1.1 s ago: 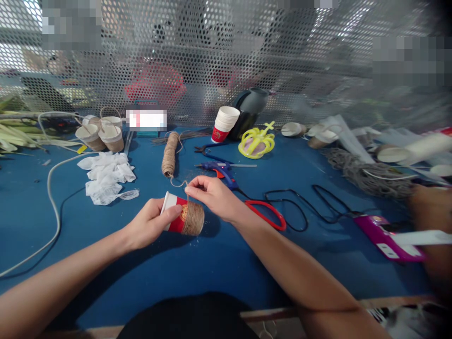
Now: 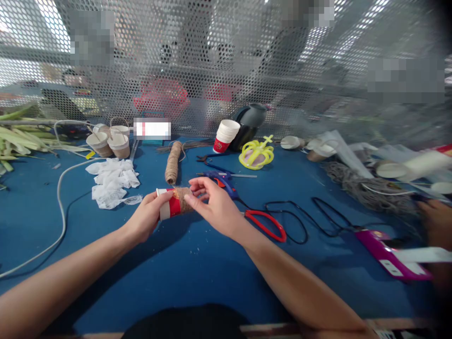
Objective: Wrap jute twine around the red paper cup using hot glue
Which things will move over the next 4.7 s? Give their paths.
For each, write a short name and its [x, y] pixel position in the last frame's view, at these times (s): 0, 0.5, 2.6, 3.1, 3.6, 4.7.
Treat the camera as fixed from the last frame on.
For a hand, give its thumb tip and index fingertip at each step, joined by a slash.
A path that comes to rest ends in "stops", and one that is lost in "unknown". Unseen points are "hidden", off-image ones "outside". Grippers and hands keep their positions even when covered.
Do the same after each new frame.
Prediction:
red paper cup partly wrapped in twine: [174, 202] [176, 201] [186, 224] [181, 222] [177, 215] [180, 214]
blue hot glue gun: [222, 179] [222, 179] [222, 179] [222, 179] [221, 178] [222, 212]
jute twine strand: [174, 186] [172, 186] [178, 196] [173, 195] [167, 192] [169, 192]
left hand: [175, 190]/[182, 195] [177, 192]/[183, 192] [189, 217]/[185, 227] [185, 214]/[177, 225] [180, 206]/[179, 215] [181, 205]/[180, 218]
right hand: [186, 195]/[189, 184] [185, 204]/[186, 186] [197, 203]/[187, 199] [200, 192]/[194, 187] [225, 186]/[225, 190] [217, 223]/[217, 227]

